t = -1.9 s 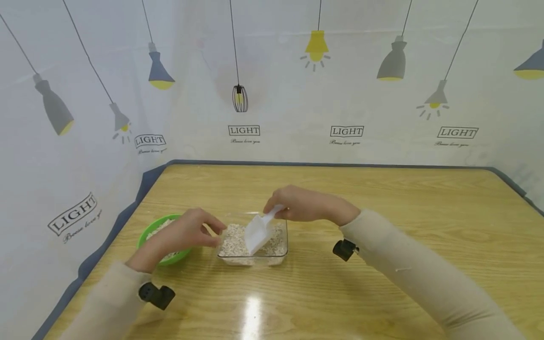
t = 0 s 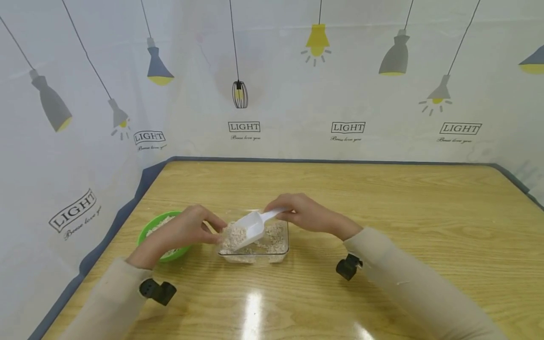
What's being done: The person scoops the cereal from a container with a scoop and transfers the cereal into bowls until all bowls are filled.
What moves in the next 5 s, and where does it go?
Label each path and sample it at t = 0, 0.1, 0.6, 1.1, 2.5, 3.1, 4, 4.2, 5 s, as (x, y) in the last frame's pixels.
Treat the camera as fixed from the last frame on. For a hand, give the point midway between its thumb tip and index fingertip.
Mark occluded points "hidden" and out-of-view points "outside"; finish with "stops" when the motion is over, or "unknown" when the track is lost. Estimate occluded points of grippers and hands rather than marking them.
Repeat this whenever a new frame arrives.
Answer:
white plastic scoop: (252, 227) (253, 226) (257, 216) (248, 207) (185, 211) (168, 217) (178, 204) (181, 206) (198, 192)
left hand: (228, 232) (228, 232) (224, 230) (208, 223) (158, 219) stops
right hand: (271, 213) (272, 211) (276, 204) (268, 195) (205, 195) (188, 201) (196, 192) (198, 193) (218, 181)

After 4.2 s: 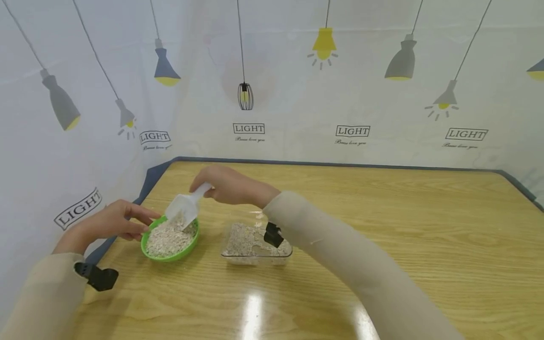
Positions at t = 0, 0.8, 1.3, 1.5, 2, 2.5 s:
white plastic scoop: (185, 207) (203, 193) (240, 209) (248, 219) (262, 233) hidden
right hand: (203, 194) (223, 183) (257, 195) (267, 205) (278, 219) unknown

